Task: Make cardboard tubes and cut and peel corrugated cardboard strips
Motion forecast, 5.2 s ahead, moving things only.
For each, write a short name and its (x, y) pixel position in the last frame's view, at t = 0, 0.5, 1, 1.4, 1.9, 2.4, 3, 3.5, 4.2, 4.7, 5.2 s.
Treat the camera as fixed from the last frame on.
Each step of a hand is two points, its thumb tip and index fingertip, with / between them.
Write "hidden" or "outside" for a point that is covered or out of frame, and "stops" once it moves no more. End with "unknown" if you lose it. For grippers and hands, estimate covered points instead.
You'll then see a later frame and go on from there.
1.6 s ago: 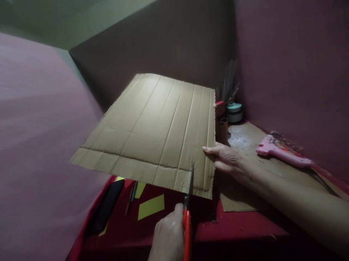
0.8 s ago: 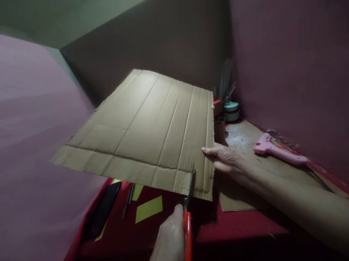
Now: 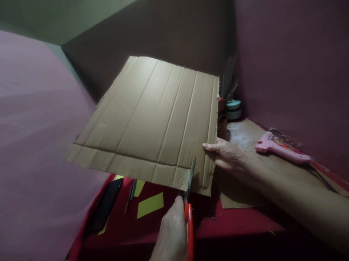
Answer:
large corrugated cardboard sheet: (157, 120) (157, 118) (157, 123) (154, 120) (162, 112) (160, 116) (154, 119) (150, 125) (143, 128) (148, 116) (164, 120)
orange-handled scissors: (188, 201) (189, 196) (190, 195) (186, 198) (186, 205) (186, 198) (190, 197) (186, 201) (188, 201) (190, 190) (184, 174)
left hand: (182, 197)/(187, 216) (178, 206)/(186, 212) (183, 206)/(187, 211) (183, 199)/(191, 219) (191, 211)/(187, 198) (183, 200)/(187, 202) (186, 205)/(183, 190) (187, 206)/(179, 186) (189, 210)/(171, 180) (184, 206)/(172, 173) (186, 177)/(177, 159)
right hand: (202, 147)/(202, 136) (203, 148)/(202, 137) (202, 146)/(201, 135) (199, 148)/(198, 135) (203, 145)/(202, 131) (198, 150)/(201, 138) (200, 151)/(200, 139) (197, 152)/(195, 142) (197, 157)/(193, 144) (199, 152)/(198, 139) (192, 130)/(195, 127)

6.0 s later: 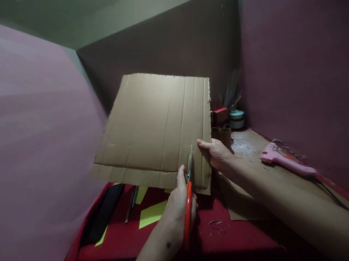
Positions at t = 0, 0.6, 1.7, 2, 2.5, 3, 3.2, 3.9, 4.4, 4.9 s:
large corrugated cardboard sheet: (159, 127) (159, 129) (161, 126) (160, 127) (153, 140) (162, 138) (162, 142) (160, 144) (164, 142) (167, 152)
right hand: (195, 142)/(197, 139) (196, 144)/(198, 140) (198, 147)/(198, 145) (199, 137)/(199, 134) (197, 138)/(198, 139) (201, 139)/(202, 140) (200, 140)/(202, 139) (199, 143)/(200, 142) (201, 143)/(204, 143) (200, 134)/(200, 135)

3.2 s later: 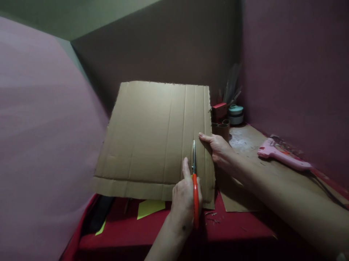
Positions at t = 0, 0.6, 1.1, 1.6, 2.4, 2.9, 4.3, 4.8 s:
large corrugated cardboard sheet: (160, 136) (157, 139) (162, 137) (164, 147) (166, 146) (163, 145) (163, 152) (167, 153)
orange-handled scissors: (195, 176) (191, 175) (194, 171) (193, 177) (192, 173) hidden (193, 172) (194, 164)
left hand: (196, 177)/(184, 159) (194, 186)/(178, 161) (195, 177)/(184, 157) (202, 187)/(186, 163) (203, 180)/(192, 163) unknown
right hand: (198, 135)/(200, 134) (196, 138)/(198, 137) (199, 138)/(202, 138) (198, 129)/(198, 130) (199, 132)/(200, 134) (199, 131)/(199, 132) (200, 125)/(201, 125) (202, 128)/(202, 128)

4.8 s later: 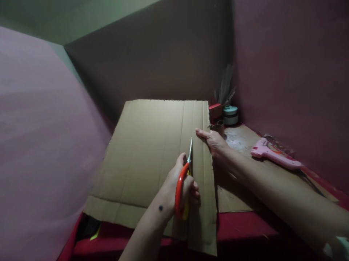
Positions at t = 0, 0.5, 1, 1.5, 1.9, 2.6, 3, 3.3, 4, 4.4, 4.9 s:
large corrugated cardboard sheet: (160, 156) (163, 153) (163, 156) (162, 153) (162, 155) (160, 159) (161, 160) (158, 164) (157, 169) (161, 169) (157, 174)
orange-handled scissors: (187, 167) (190, 169) (188, 166) (190, 159) (188, 162) (188, 157) (189, 157) (188, 159) (186, 162) (189, 159) (187, 163)
left hand: (198, 181)/(188, 156) (196, 174)/(189, 156) (198, 183)/(194, 158) (199, 173)/(194, 154) (196, 169)/(195, 155) (196, 171)/(197, 153) (194, 170)/(196, 157) (195, 165)/(196, 157) (195, 176)/(194, 155) (196, 171)/(197, 154) (196, 179)/(193, 156)
right hand: (195, 130)/(195, 129) (196, 129)/(196, 129) (197, 130)/(197, 130) (197, 130)/(197, 131) (198, 131)/(197, 133) (196, 133)/(196, 134) (196, 134)/(196, 136) (195, 136)/(195, 138) (196, 130)/(197, 130) (197, 131)/(198, 131) (196, 134)/(198, 133)

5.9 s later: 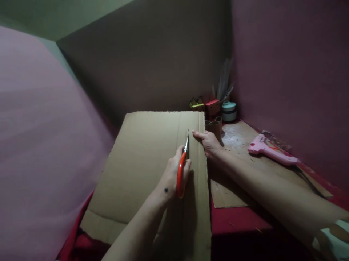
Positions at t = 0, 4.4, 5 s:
large corrugated cardboard sheet: (155, 170) (177, 117) (180, 99)
orange-handled scissors: (184, 157) hidden (172, 201)
right hand: (192, 132)/(193, 132) (190, 170)/(188, 188) (181, 146)/(183, 153)

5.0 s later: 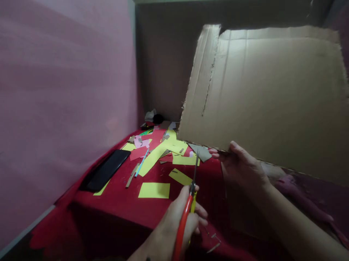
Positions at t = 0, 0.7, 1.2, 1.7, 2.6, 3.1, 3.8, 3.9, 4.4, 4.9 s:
large corrugated cardboard sheet: (264, 93) (268, 97) (271, 97) (271, 95) (260, 105) (261, 108) (266, 103) (267, 100) (268, 98) (265, 105)
orange-handled scissors: (190, 198) (196, 174) (199, 175) (200, 175) (201, 173) (201, 168) (200, 170) (200, 170) (199, 172) (202, 166)
left hand: (198, 219)/(194, 187) (201, 189)/(200, 170) (202, 191)/(202, 171) unknown
right hand: (231, 144)/(230, 152) (235, 142)/(234, 151) (237, 143)/(236, 151) (237, 145)/(236, 153) (236, 146)/(238, 152) (234, 147)/(236, 154) (234, 149)/(233, 156) stops

